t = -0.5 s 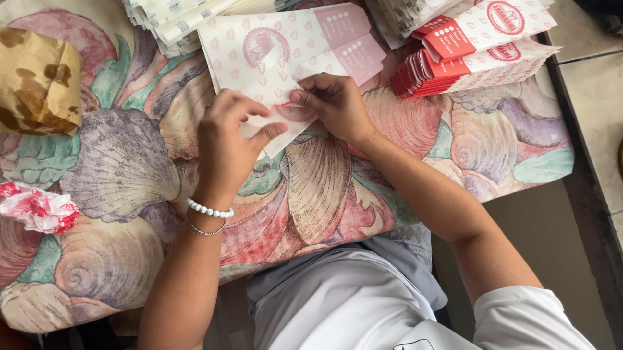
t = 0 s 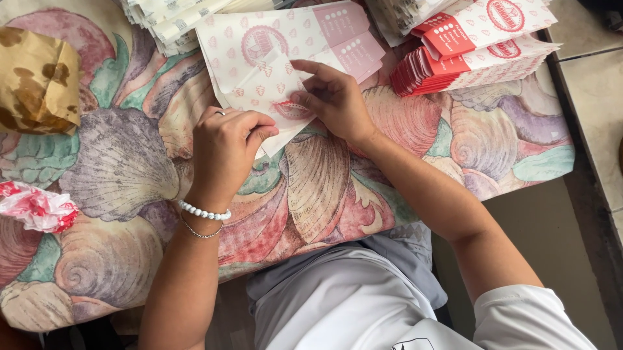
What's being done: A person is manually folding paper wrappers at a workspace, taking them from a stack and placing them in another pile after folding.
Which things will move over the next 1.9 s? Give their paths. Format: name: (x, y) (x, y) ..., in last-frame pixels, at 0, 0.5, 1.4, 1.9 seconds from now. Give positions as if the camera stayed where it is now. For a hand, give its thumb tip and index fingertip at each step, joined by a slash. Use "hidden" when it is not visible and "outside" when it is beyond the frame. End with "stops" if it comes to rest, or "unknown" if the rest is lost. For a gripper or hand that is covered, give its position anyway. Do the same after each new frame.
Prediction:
white paper wrapper with red logos: (285, 66) (284, 66) outside (395, 149)
left hand: (273, 129)/(268, 123) (263, 127)/(256, 87) (279, 132)/(288, 115) (354, 144)/(343, 142)
right hand: (296, 100)/(293, 66) (294, 117)/(289, 67) outside (388, 203)/(396, 187)

